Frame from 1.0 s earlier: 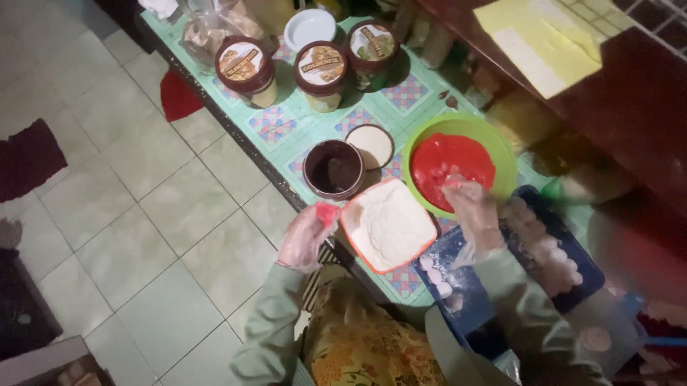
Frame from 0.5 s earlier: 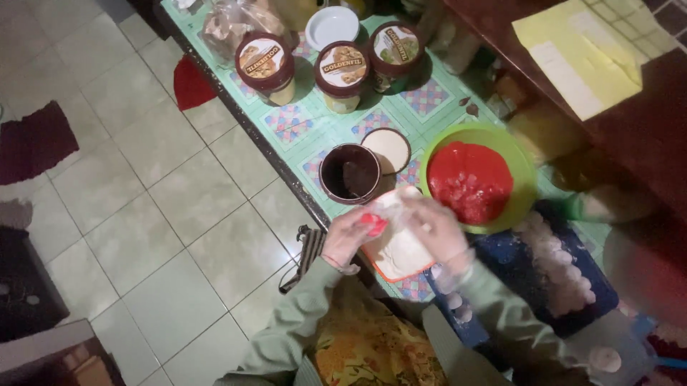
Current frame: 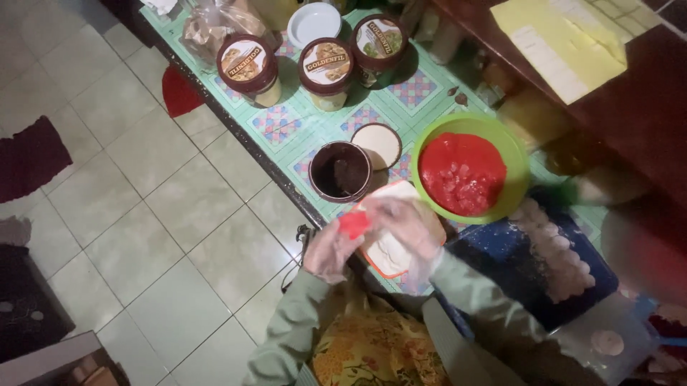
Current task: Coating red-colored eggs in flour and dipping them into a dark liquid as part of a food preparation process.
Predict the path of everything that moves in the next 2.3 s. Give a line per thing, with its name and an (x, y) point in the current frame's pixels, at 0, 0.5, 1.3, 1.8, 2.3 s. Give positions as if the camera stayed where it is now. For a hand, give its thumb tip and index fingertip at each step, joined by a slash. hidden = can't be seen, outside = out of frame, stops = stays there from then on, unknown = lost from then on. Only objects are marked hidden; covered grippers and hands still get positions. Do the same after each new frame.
small red dough piece: (354, 223) (299, 203) hidden hidden (305, 179)
left hand: (339, 215)/(352, 214) (290, 190)/(296, 200) (311, 184)/(304, 197) (311, 180)/(299, 195) (304, 175)/(310, 175)
right hand: (369, 211)/(365, 203) (337, 185)/(341, 185) (336, 175)/(340, 182) (326, 177)/(330, 187) (358, 172)/(352, 170)

